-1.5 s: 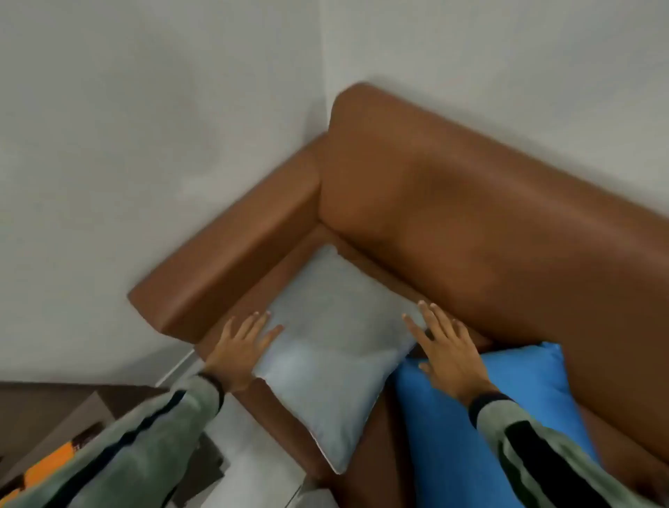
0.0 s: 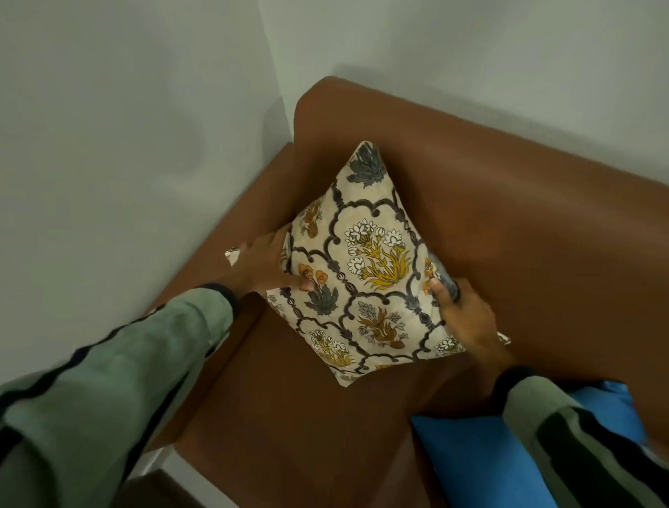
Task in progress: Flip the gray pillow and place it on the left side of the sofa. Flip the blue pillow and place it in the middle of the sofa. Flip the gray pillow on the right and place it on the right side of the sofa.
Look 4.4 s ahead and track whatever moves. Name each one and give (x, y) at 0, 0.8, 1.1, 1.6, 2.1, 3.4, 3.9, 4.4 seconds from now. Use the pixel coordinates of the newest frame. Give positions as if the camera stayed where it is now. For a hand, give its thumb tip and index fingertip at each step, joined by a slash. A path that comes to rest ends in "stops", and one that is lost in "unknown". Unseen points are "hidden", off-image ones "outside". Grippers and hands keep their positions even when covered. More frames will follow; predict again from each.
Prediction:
gray pillow with cream floral side: (361, 274) (342, 265) stops
blue pillow with fan-patterned side: (512, 456) (512, 456) (508, 473) (607, 387) (556, 354) (566, 358) stops
left hand: (318, 284)/(298, 224) outside/(477, 453) (472, 503)/(481, 440) outside/(637, 409) (578, 405)/(538, 324) outside outside outside
right hand: (435, 279)/(445, 284) outside outside outside outside outside outside outside

